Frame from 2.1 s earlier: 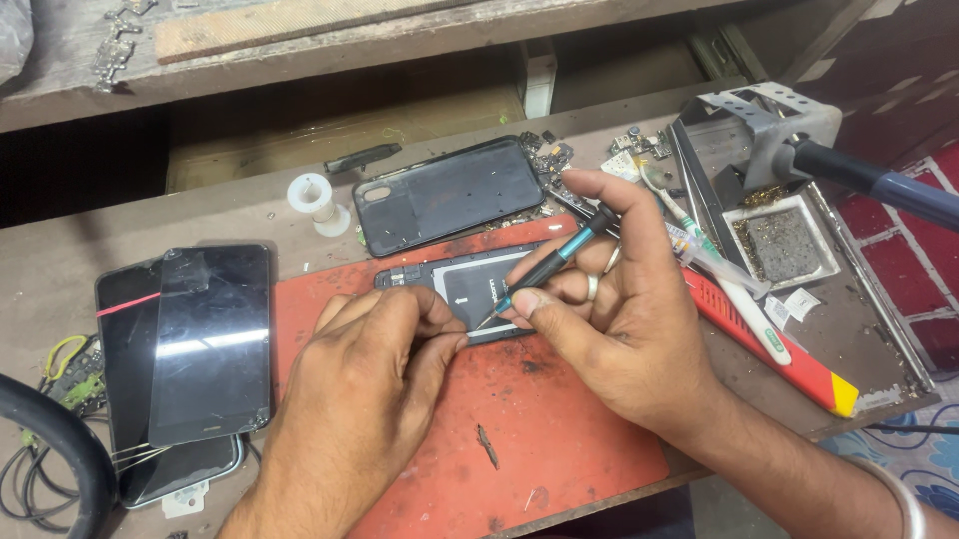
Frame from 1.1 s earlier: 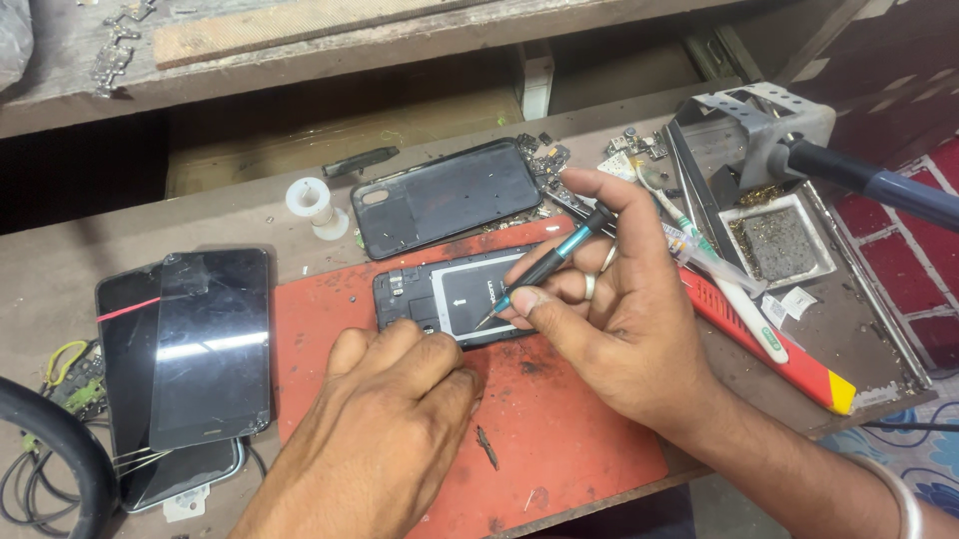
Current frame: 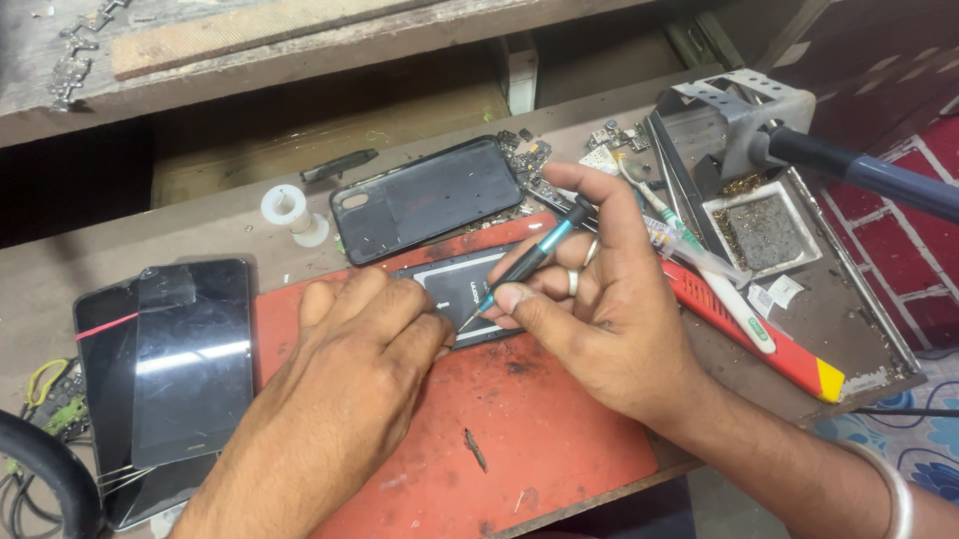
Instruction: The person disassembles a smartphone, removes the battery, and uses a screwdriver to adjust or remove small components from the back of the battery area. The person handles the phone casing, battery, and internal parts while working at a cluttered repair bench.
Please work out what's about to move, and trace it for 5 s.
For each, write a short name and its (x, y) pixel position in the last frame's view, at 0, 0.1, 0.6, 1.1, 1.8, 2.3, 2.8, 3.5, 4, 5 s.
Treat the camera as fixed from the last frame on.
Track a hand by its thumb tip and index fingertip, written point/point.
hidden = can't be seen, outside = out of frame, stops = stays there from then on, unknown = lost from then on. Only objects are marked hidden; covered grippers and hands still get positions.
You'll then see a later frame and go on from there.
black and teal precision screwdriver: (527, 262) (527, 262) (526, 265) (532, 266) (522, 286) (484, 320) (428, 323) stops
left hand: (423, 367)/(444, 331) (423, 363)/(442, 332) (436, 357)/(439, 334) (439, 345)/(429, 336) (440, 345)/(433, 326) (436, 347)/(434, 329) (418, 354)/(434, 319) (420, 353)/(435, 313) (419, 355)/(446, 306) (422, 358)/(447, 312)
right hand: (518, 294)/(551, 175) (518, 293)/(551, 174) (519, 295)/(551, 176) (522, 300)/(550, 179) (507, 324)/(532, 228) (479, 348)/(466, 254) (441, 349)/(397, 273) (424, 320)/(416, 265) (436, 311)/(408, 269) (436, 323)/(402, 293)

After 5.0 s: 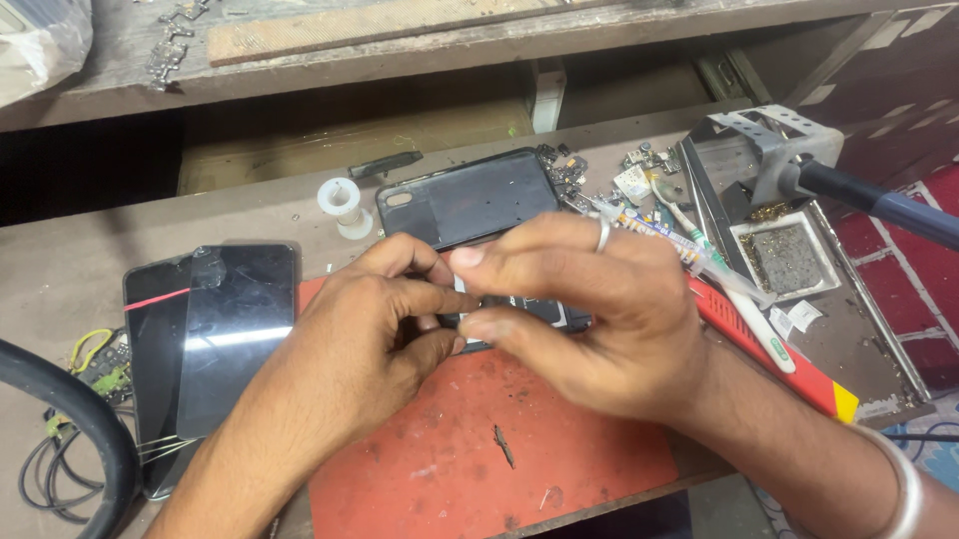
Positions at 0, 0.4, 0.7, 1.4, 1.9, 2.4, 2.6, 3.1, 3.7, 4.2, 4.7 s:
black and teal precision screwdriver: (485, 304) (483, 319) (480, 307) (489, 303) (493, 298) (487, 310) (512, 300) (500, 302) (563, 243) (662, 193) (668, 196)
left hand: (459, 347)/(487, 305) (466, 345)/(485, 303) (453, 348)/(473, 301) (457, 345)/(480, 295) (453, 349)/(476, 298) (454, 346)/(476, 297) (451, 345)/(468, 302) (452, 349)/(472, 298) (453, 345)/(470, 295) (471, 229)/(477, 209) (508, 189)/(516, 184)
right hand: (491, 309)/(468, 277) (500, 315)/(472, 270) (478, 329)/(469, 276) (490, 312)/(476, 265) (491, 303)/(480, 247) (507, 312)/(483, 268) (484, 313)/(492, 259) (512, 306)/(502, 239) (549, 270)/(582, 147) (643, 202)/(695, 135) (637, 212)/(697, 133)

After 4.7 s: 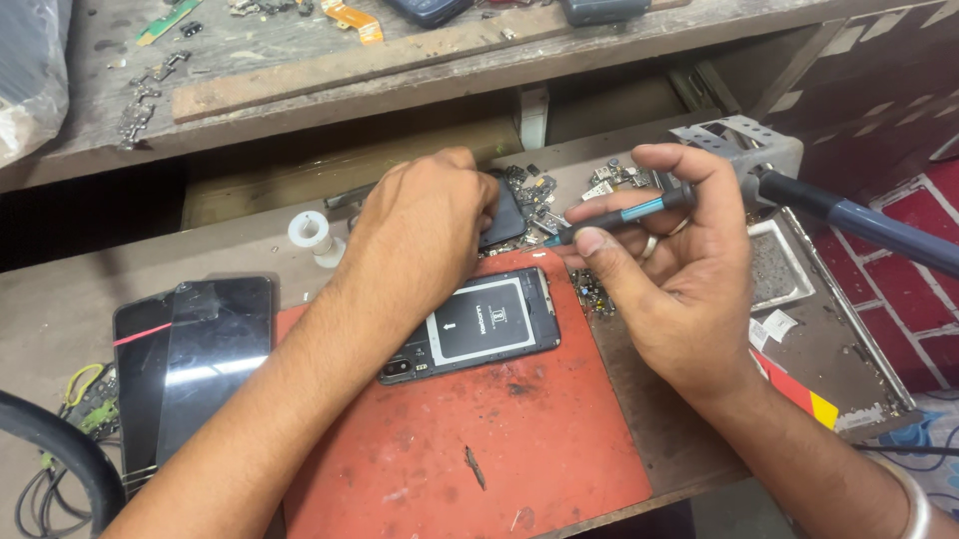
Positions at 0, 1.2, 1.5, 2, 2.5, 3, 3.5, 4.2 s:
black and teal precision screwdriver: (617, 219) (641, 205) (649, 202) stops
left hand: (474, 218)/(482, 212) (514, 307)/(519, 306) (517, 306)/(527, 299) (504, 320)/(538, 301) (495, 324)/(538, 302) (495, 324)/(537, 306) (500, 323)/(537, 302) (536, 300)/(526, 289)
right hand: (590, 236)/(639, 157) (617, 221)/(680, 143) (623, 214)/(690, 138) stops

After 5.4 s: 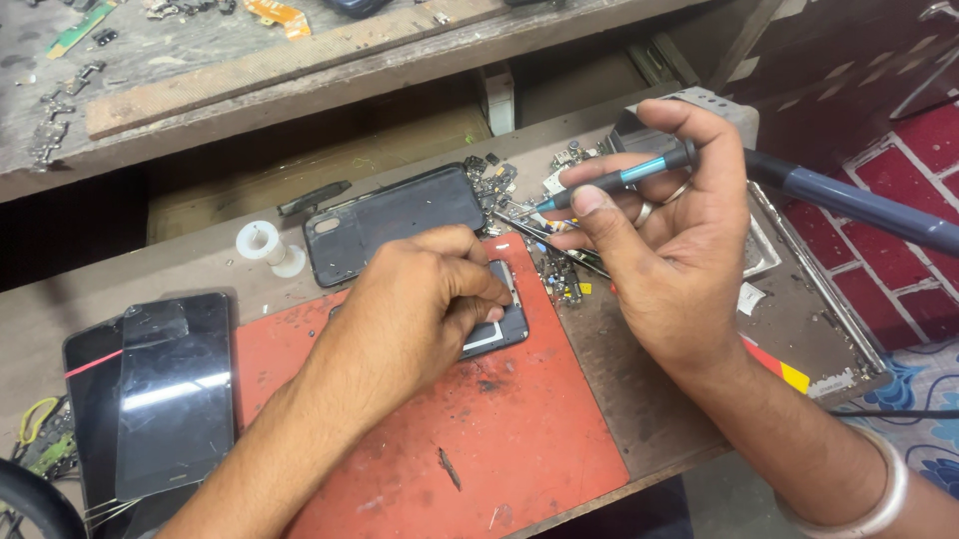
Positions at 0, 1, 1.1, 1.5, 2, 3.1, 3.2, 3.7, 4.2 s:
black and teal precision screwdriver: (610, 181) (616, 181) (617, 179) (605, 185) (452, 185) (495, 240) (493, 241) (485, 243) (485, 243)
long metal tweezers: (566, 252) (566, 252) (566, 252) (566, 252) (566, 252) (664, 179) (640, 193) (577, 241) (607, 238)
left hand: (475, 310)/(503, 296) (486, 310)/(502, 292) (481, 313)/(497, 296) (482, 258)/(463, 252) (435, 247)/(448, 172) (451, 254)/(469, 237) (460, 260)/(474, 241) (453, 298)/(483, 276) (484, 302)/(493, 310)
right hand: (588, 196)/(646, 111) (593, 191)/(652, 111) (594, 190)/(653, 109) (591, 194)/(629, 121) (587, 263)/(591, 242) (606, 216)/(606, 179) (599, 241)/(599, 200) (549, 283)/(548, 247) (565, 277)/(570, 243)

